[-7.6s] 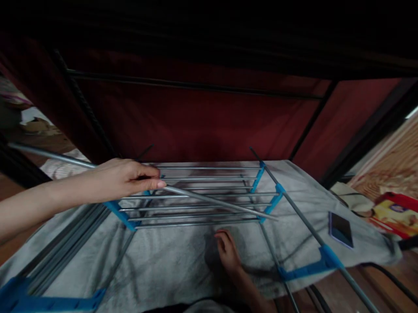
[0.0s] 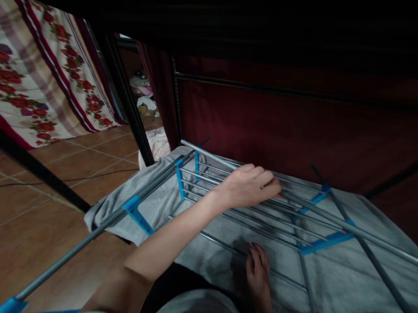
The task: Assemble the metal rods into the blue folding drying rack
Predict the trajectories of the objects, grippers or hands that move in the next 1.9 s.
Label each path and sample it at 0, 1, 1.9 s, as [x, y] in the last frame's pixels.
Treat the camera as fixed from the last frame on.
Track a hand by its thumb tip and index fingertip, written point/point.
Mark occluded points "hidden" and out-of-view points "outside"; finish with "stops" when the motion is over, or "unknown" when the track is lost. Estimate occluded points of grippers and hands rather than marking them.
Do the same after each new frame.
silver metal rod: [274, 191] [232, 250] [222, 241]
left hand: [275, 195]/[269, 185] [235, 258]/[227, 250] [224, 245]/[223, 244]
right hand: [249, 259]/[248, 248] [252, 253]/[245, 249] [256, 278]/[246, 265]

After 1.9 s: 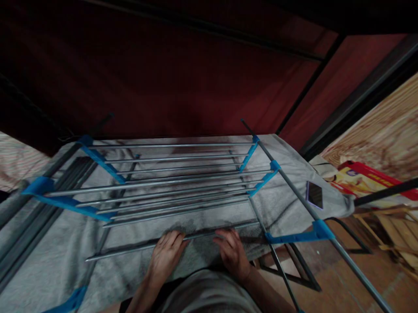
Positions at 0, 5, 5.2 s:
silver metal rod: [183, 238] [193, 240] [193, 239]
right hand: [223, 246]/[213, 242] [223, 233]/[221, 227] [222, 234]/[221, 226]

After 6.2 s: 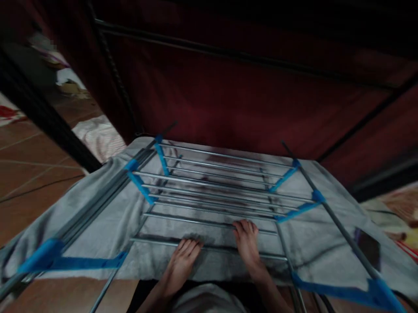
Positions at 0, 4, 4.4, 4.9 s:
metal drying rack with blue brackets: [216, 191] [223, 170] [224, 175] [222, 180]
silver metal rod: [209, 248] [213, 240] stops
left hand: [193, 252]/[204, 247] [142, 167]/[149, 172] [141, 168]/[151, 172] [140, 172]/[153, 176]
right hand: [237, 231]/[231, 226] [294, 187]/[286, 188] [296, 188]/[287, 187] [296, 194]/[284, 193]

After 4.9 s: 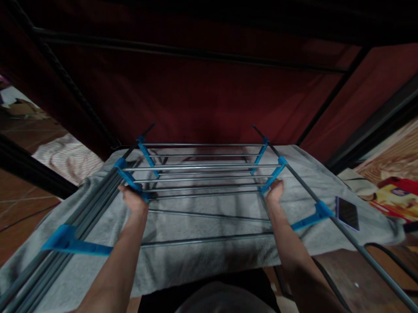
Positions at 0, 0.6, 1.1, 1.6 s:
left hand: [121, 187]/[137, 188] [138, 198]/[145, 203] [139, 199]/[147, 202] [161, 200]/[164, 192]
right hand: [281, 178]/[270, 179] [270, 189]/[265, 194] [270, 190]/[266, 195] [257, 201]/[259, 195]

